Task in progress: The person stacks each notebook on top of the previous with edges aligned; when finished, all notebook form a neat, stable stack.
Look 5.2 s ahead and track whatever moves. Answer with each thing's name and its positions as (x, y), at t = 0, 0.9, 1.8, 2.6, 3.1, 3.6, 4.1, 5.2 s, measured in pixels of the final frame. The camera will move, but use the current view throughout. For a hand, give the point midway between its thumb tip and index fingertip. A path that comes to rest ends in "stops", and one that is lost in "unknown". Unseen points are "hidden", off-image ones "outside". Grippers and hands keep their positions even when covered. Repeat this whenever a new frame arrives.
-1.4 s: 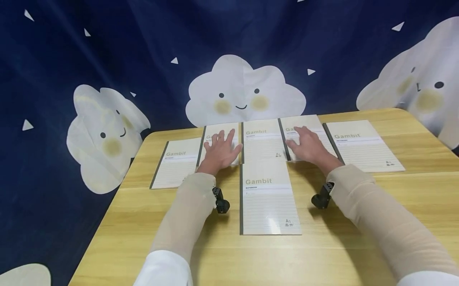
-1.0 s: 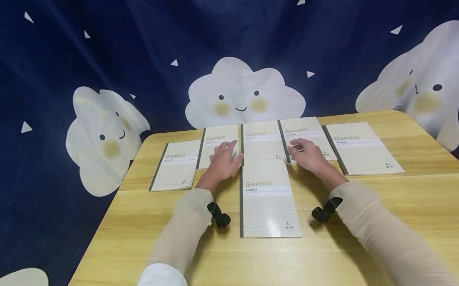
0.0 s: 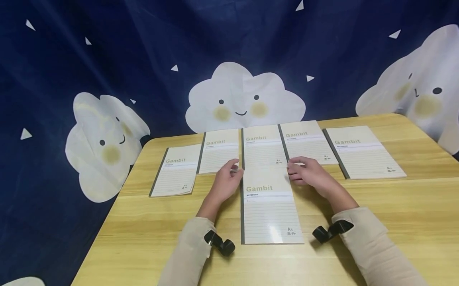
cream Gambit notebook: (270, 204) (270, 204) (270, 202) (270, 199) (268, 196) (268, 191) (269, 189) (268, 168)

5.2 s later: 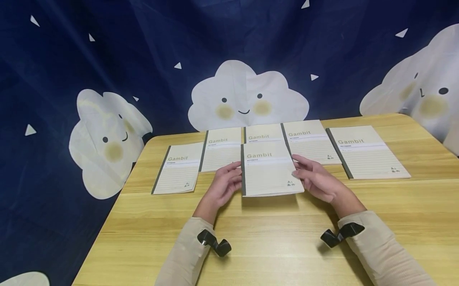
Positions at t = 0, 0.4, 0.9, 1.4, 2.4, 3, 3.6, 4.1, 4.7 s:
cream Gambit notebook: (270, 168) (269, 163) (271, 153) (269, 146) stops
left hand: (241, 168) (241, 166) (245, 161) (247, 155) (248, 158) (249, 158) (248, 158) (226, 146) (176, 154)
right hand: (293, 165) (292, 164) (291, 156) (288, 148) (283, 148) (284, 154) (278, 152) (268, 148) (238, 158)

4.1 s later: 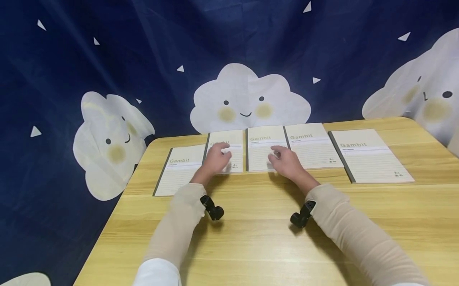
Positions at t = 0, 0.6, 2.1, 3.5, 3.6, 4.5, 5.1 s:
cream Gambit notebook: (179, 169) (179, 169) (182, 168) (181, 169) (181, 169) (191, 157) (220, 147)
left hand: (227, 149) (177, 156) (161, 166) (157, 171) (157, 170) (168, 160) (197, 152)
right hand: (269, 151) (239, 160) (195, 179) (196, 176) (196, 176) (212, 165) (241, 157)

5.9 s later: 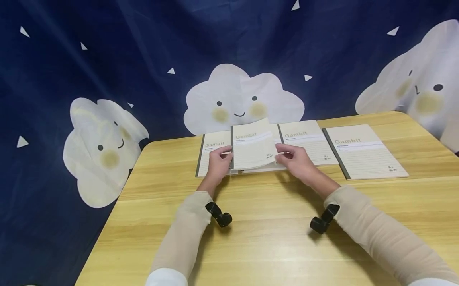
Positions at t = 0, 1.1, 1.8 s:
left hand: (231, 150) (247, 157) (249, 154)
right hand: (275, 151) (284, 157) (289, 154)

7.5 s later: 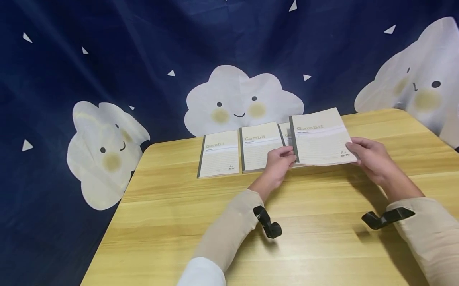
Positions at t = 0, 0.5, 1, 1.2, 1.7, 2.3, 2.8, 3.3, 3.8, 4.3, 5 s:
cream Gambit notebook: (322, 138) (299, 139) (275, 140) (268, 142) (262, 144) stops
left hand: (296, 153) (274, 152) (251, 153) (244, 154) (239, 157) (241, 159) (242, 162) (240, 162) (213, 154) (195, 157) (197, 156)
right hand: (346, 142) (323, 143) (296, 142) (288, 143) (279, 149) (282, 153) (283, 155) (283, 154) (266, 145) (237, 148) (221, 153)

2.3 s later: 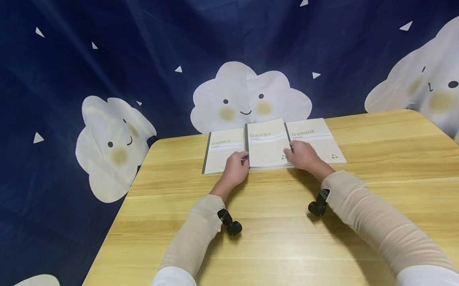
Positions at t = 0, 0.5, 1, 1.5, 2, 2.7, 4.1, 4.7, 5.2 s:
cream Gambit notebook: (224, 149) (224, 149) (224, 149) (224, 149) (224, 149) (225, 150) (217, 152) (214, 153) (214, 155)
left hand: (246, 157) (248, 160) (246, 160) (218, 152) (200, 154) (202, 153) (195, 158) (191, 160) (192, 161)
right hand: (288, 152) (289, 154) (289, 153) (272, 144) (243, 146) (226, 150) (228, 154) (229, 157) (232, 156)

